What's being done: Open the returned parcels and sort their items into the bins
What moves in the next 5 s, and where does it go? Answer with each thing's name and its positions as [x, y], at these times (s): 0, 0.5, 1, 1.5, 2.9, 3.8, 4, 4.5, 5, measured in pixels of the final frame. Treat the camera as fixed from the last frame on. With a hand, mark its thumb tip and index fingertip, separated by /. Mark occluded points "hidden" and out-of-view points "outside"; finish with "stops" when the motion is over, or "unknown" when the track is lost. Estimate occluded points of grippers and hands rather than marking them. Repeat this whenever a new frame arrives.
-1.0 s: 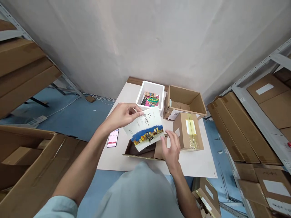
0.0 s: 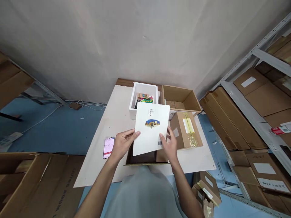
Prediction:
white book with blue city illustration: [151, 128] [156, 129] [151, 131] [146, 144] [144, 102] stops
open cardboard box with white padding: [148, 156] [148, 156] [148, 156] [148, 156] [148, 156] [142, 145] [155, 145] outside outside
left hand: [142, 132]/[142, 130] [152, 137]/[149, 128] [143, 135]/[138, 128] [140, 130]/[133, 132] [126, 145]/[125, 144] [125, 145]/[124, 142] [134, 145]/[133, 140] [214, 185]/[207, 169] outside
right hand: [161, 133]/[162, 127] [164, 132]/[160, 131] [166, 133]/[163, 131] [165, 134]/[162, 131] [173, 149]/[171, 149] [162, 154]/[160, 150] [176, 164]/[172, 158] outside outside

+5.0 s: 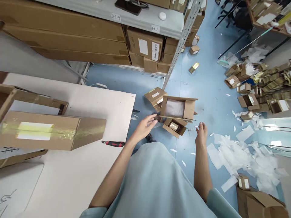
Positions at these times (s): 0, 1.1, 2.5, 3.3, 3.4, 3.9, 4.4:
cardboard parcel with yellow tape: [50, 131] [48, 135] outside [55, 204] [58, 205] outside outside
left hand: [157, 120]/[157, 115] [59, 212]/[71, 197] outside outside outside outside outside
right hand: [201, 122]/[201, 120] [72, 137]/[80, 130] unknown

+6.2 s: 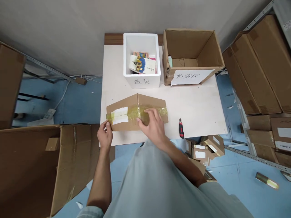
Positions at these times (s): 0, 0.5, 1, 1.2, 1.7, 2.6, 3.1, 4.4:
cardboard parcel with yellow tape: [137, 112] [154, 119] [154, 123] [152, 122] [149, 120] [142, 120] [138, 121] [144, 120]
red and black utility knife: [181, 128] [181, 128] [181, 128] [181, 128] [181, 125] [130, 121] [120, 125] [160, 118]
left hand: [109, 122]/[110, 121] [134, 127]/[128, 124] [133, 133]/[132, 129] [128, 128]/[128, 124] [127, 128]/[126, 124] [124, 126]/[127, 120] [124, 127]/[127, 120] [125, 125]/[126, 119]
right hand: [138, 118]/[142, 111] [178, 117]/[179, 116] [179, 124]/[180, 122] [176, 117]/[177, 116] [179, 129]/[183, 126] [142, 122]/[144, 116] [132, 126]/[134, 122] [172, 118]/[167, 115]

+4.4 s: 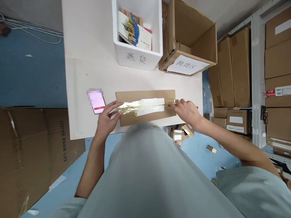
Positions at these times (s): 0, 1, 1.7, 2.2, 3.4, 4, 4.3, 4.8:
cardboard parcel with yellow tape: [146, 107] [143, 104] [143, 104] [143, 104] [144, 102] [136, 103] [144, 105] [164, 104]
red and black utility knife: [171, 105] [173, 101] [177, 100] [176, 100] [178, 99] [166, 106] [176, 105] [188, 103]
left hand: [124, 111]/[123, 104] [128, 103]/[121, 101] [127, 103]/[122, 101] [127, 105]/[121, 102] [127, 102]/[120, 98] [106, 104]/[101, 101] [112, 106]/[109, 104] [141, 109]/[140, 106]
right hand: [179, 106]/[171, 103] [180, 101]/[172, 99] [187, 102]/[180, 101] [187, 101]/[177, 99] [181, 99]/[176, 98] [167, 105]/[164, 105] [177, 105]/[173, 106] [189, 105]/[187, 101]

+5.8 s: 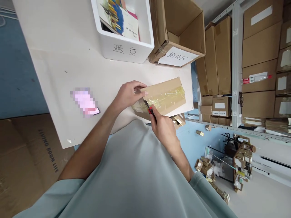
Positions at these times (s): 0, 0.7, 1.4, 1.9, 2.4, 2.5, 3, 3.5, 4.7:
cardboard parcel with yellow tape: [161, 99] [161, 100] [166, 98] [160, 99] [165, 97] [164, 96] [161, 98] [159, 98] [143, 104]
red and black utility knife: [150, 110] [153, 121] [189, 95] [180, 100] [183, 99] [182, 98] [179, 95] [179, 98] [167, 98]
left hand: [148, 93]/[148, 88] [145, 92]/[147, 89] [154, 102]/[142, 90] unknown
right hand: [152, 115]/[151, 105] [158, 129]/[155, 118] [190, 96]/[185, 97] [183, 102]/[177, 102] [186, 102]/[180, 97] [185, 102]/[180, 95] [180, 101]/[177, 93] [182, 106]/[179, 100] [165, 97]/[164, 102]

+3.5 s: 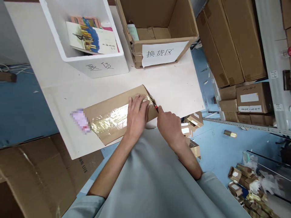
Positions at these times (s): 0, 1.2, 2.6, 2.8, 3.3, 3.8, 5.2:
cardboard parcel with yellow tape: [120, 115] [113, 122] [129, 113] [128, 113] [130, 110] [134, 109] [134, 104]
red and black utility knife: [156, 107] [153, 106] [115, 120] [114, 120] [113, 120] [157, 101] [166, 95]
left hand: [149, 106]/[152, 102] [78, 138]/[73, 125] [112, 126]/[107, 116] [111, 126]/[107, 116] [110, 124]/[106, 114] [111, 123]/[107, 114] [126, 110]/[120, 99]
right hand: [159, 117]/[158, 109] [149, 105]/[152, 109] [118, 121]/[122, 117] [119, 120]/[121, 117] [121, 117]/[123, 116] [168, 100]/[162, 99] [167, 96]/[164, 95]

